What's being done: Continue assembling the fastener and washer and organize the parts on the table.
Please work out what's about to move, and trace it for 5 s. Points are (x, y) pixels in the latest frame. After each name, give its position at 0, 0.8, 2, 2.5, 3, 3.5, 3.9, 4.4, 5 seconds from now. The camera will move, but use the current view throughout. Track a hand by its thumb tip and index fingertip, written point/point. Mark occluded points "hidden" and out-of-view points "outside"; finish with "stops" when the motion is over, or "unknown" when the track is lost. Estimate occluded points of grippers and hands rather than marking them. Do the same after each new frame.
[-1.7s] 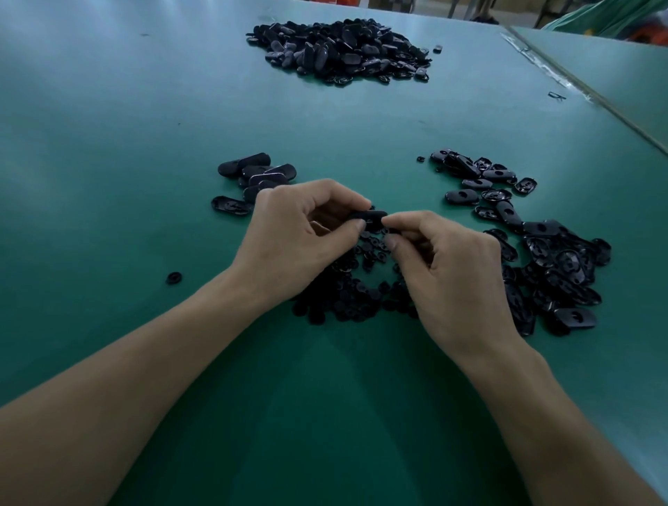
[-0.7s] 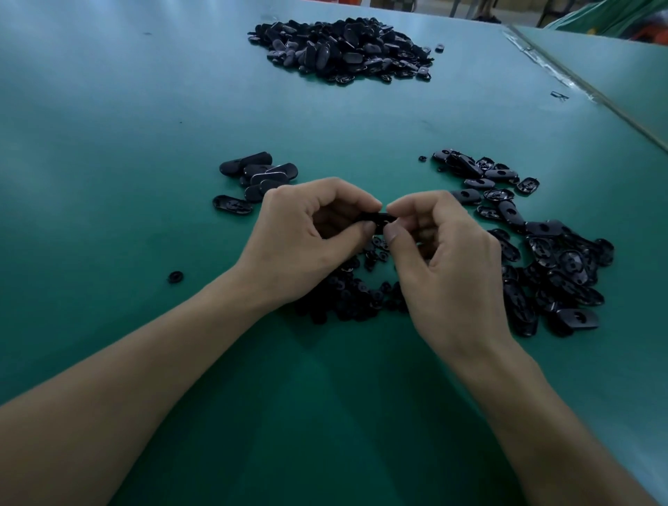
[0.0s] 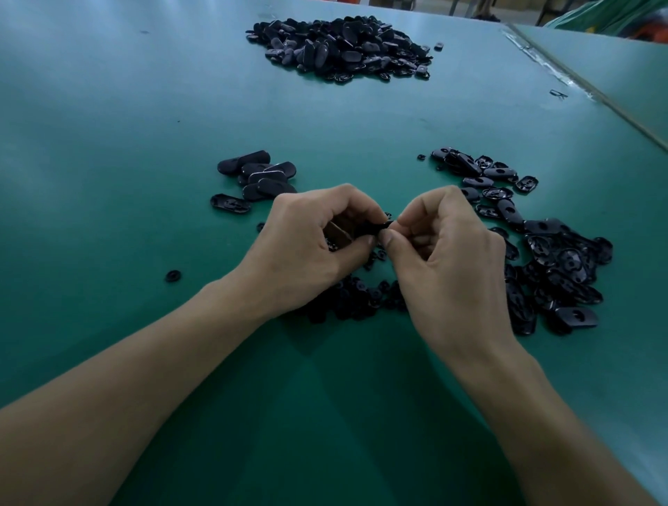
black oval fastener shell: (374, 227) (373, 220) (308, 169) (265, 174) stops
black oval fastener shell: hidden hidden hidden (459, 200) (457, 202) (461, 210) (429, 194) (370, 207) (351, 199)
left hand: (372, 237)/(379, 220) (373, 229)/(378, 207) (308, 173)/(309, 156) (271, 166)/(270, 154) (278, 157)/(276, 156) (350, 203)/(344, 213) (363, 198)/(356, 210) (368, 203)/(370, 195) (343, 191)/(352, 176)
right hand: (385, 228)/(400, 225) (380, 233)/(376, 216) (424, 213)/(421, 183) (454, 202)/(450, 192) (439, 203)/(454, 179) (443, 201)/(455, 179) (407, 202)/(418, 177) (384, 211)/(387, 192) (378, 243)/(376, 235)

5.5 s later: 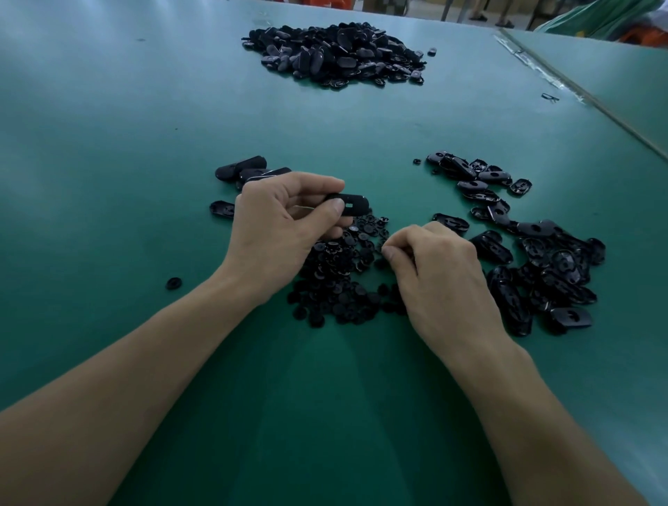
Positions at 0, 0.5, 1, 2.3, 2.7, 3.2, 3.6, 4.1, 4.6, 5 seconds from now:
black oval fastener shell: (347, 204) (346, 206) (355, 213) (362, 226) (359, 224) (359, 219) (360, 220) (364, 224) stops
left hand: (338, 205)/(343, 189) (339, 205)/(343, 190) (348, 215)/(355, 199) (365, 235)/(374, 217) (360, 233)/(368, 218) (359, 226)/(360, 211) (360, 226)/(359, 213) (357, 231)/(360, 218) (355, 230)/(360, 206) (357, 231)/(363, 213)
right hand: (391, 240)/(387, 248) (373, 250)/(381, 258) (387, 226)/(378, 217) (376, 231)/(373, 226) (373, 234)/(365, 217) (372, 234)/(366, 215) (373, 235)/(365, 214) (370, 235)/(370, 219) (389, 217)/(388, 214) (383, 224)/(382, 218)

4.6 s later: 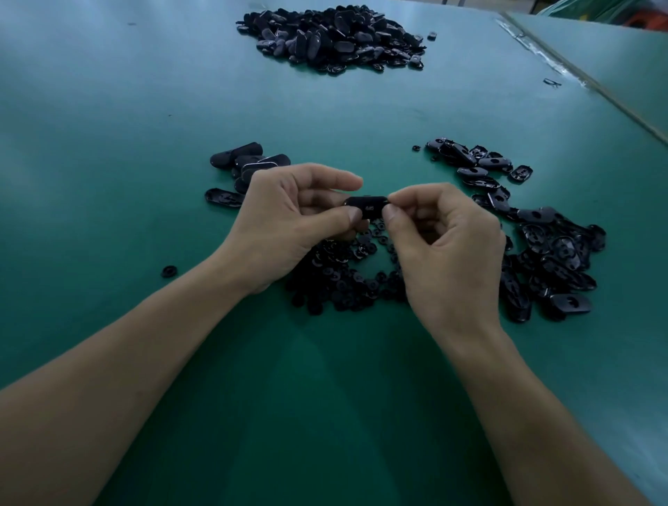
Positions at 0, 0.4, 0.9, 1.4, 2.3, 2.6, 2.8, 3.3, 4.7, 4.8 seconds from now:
black oval fastener shell: (367, 206) (366, 208) (363, 214) (352, 206) (364, 217) (360, 219) (313, 175) (267, 182) (249, 179) (249, 179)
black oval fastener shell: (452, 209) (452, 209) (452, 209) (452, 209) (452, 209) (452, 209) (452, 209) (448, 215) (386, 204) (381, 206)
left hand: (354, 217)/(358, 191) (355, 218)/(361, 198) (354, 226)/(363, 205) (354, 218)/(355, 201) (366, 229)/(364, 207) (359, 228)/(357, 209) (312, 176)/(309, 162) (275, 166)/(275, 162) (372, 217)/(380, 205) (369, 208)/(377, 198)
right hand: (388, 202)/(387, 199) (382, 210)/(381, 203) (376, 215)/(371, 210) (365, 220)/(357, 201) (372, 222)/(374, 221) (375, 218)/(369, 213) (457, 204)/(443, 170) (454, 216)/(434, 208) (393, 197)/(394, 195) (398, 194)/(398, 200)

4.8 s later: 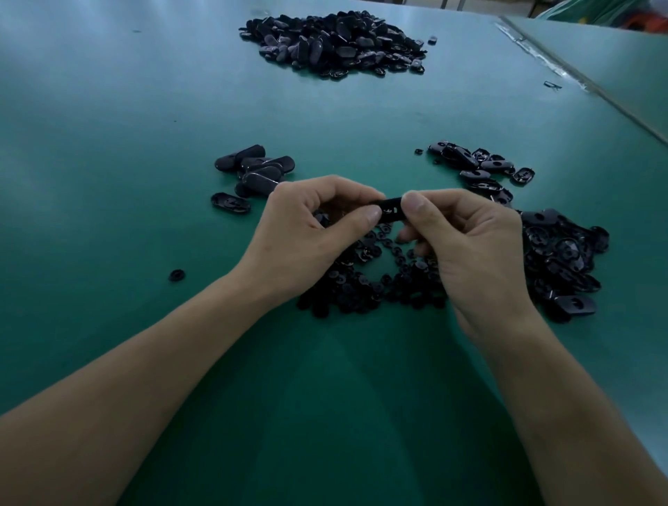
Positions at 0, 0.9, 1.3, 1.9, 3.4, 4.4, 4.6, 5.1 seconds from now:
black oval fastener shell: (388, 210) (361, 200) (357, 201) (369, 204) (364, 209) (369, 220) (367, 220) (276, 166)
left hand: (375, 211)/(382, 201) (376, 211)/(374, 186) (368, 200)/(360, 191) (362, 205)/(360, 189) (370, 218)/(368, 198) (368, 229)/(366, 209) (365, 231)/(364, 213) (284, 164)/(287, 146)
right hand: (403, 198)/(403, 203) (385, 225)/(379, 205) (374, 245)/(368, 242) (391, 210)/(384, 196) (376, 223)/(367, 206) (379, 228)/(379, 218) (376, 229)/(376, 218) (479, 202)/(473, 181)

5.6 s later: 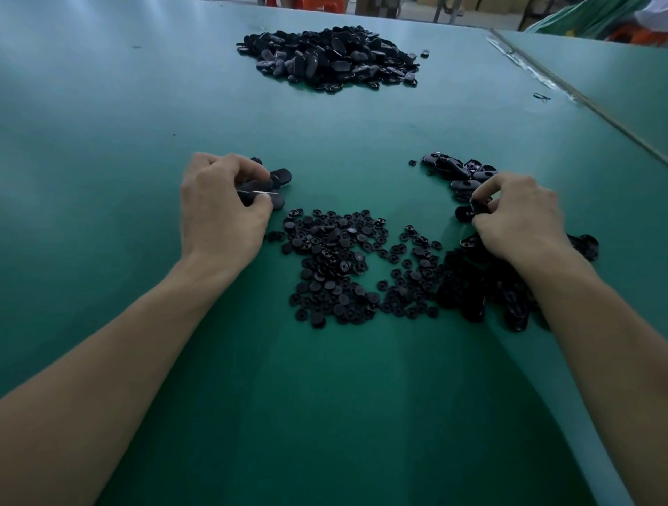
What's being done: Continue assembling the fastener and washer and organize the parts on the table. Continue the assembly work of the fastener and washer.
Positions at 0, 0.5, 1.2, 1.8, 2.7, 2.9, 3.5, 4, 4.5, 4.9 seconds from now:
black oval fastener shell: (257, 194) (251, 211) stops
black oval fastener shell: (481, 207) (407, 205) (377, 222) (346, 201) (366, 217) (370, 224) (375, 231) (374, 234) (361, 229) (356, 223)
small black round washer: hidden hidden hidden hidden (371, 234) (388, 232) (388, 233) hidden hidden hidden
left hand: (266, 189)/(270, 172) (373, 210)/(367, 195) (364, 215)/(366, 208) (349, 206)/(360, 186) (359, 223)/(362, 204) (363, 227)/(368, 209) (367, 236)/(376, 217) (370, 241)/(379, 222) (363, 231)/(371, 218) (357, 226)/(363, 214)
right hand: (485, 224)/(471, 199) (407, 211)/(395, 179) (388, 219)/(388, 215) (367, 249)/(369, 235) (378, 234)/(373, 228) (381, 235)/(390, 221) (382, 235)/(383, 224) (381, 237)/(380, 232) (375, 235)/(368, 223) (368, 236)/(363, 216)

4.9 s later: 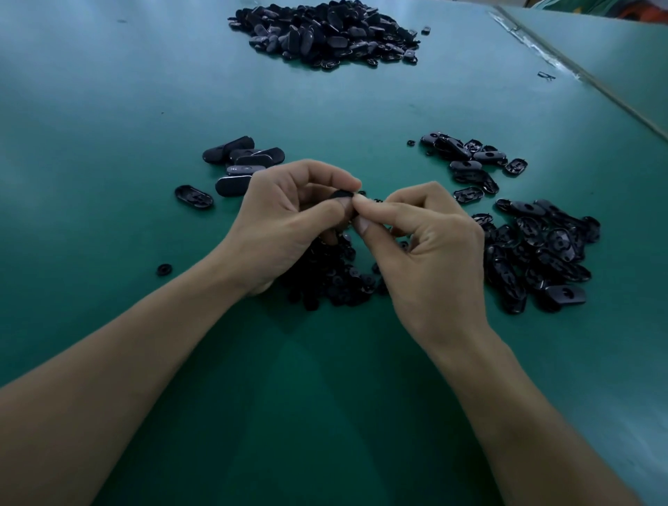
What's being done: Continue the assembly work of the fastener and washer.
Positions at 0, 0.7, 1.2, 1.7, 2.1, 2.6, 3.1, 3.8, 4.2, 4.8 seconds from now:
black oval fastener shell: (350, 199) (363, 211) (361, 213) (241, 151) (246, 174) (240, 180) (233, 188) stops
black oval fastener shell: (468, 194) (468, 194) (468, 194) (468, 194) (468, 196) (405, 156) (372, 199) (369, 207) (345, 171) (340, 177)
left hand: (351, 204)/(358, 191) (366, 220)/(366, 200) (360, 218)/(357, 201) (246, 140)/(240, 134) (247, 156)/(245, 133) (346, 155)/(336, 142) (367, 205)/(366, 188) (377, 216)/(374, 184) (345, 180)/(340, 171) (352, 171)/(342, 173)
right hand: (362, 214)/(357, 194) (368, 220)/(375, 216) (372, 220)/(369, 207) (456, 195)/(441, 172) (462, 194)/(456, 193) (426, 146)/(417, 147) (383, 192)/(384, 192) (389, 192)/(396, 195) (342, 242)/(352, 239) (366, 227)/(369, 229)

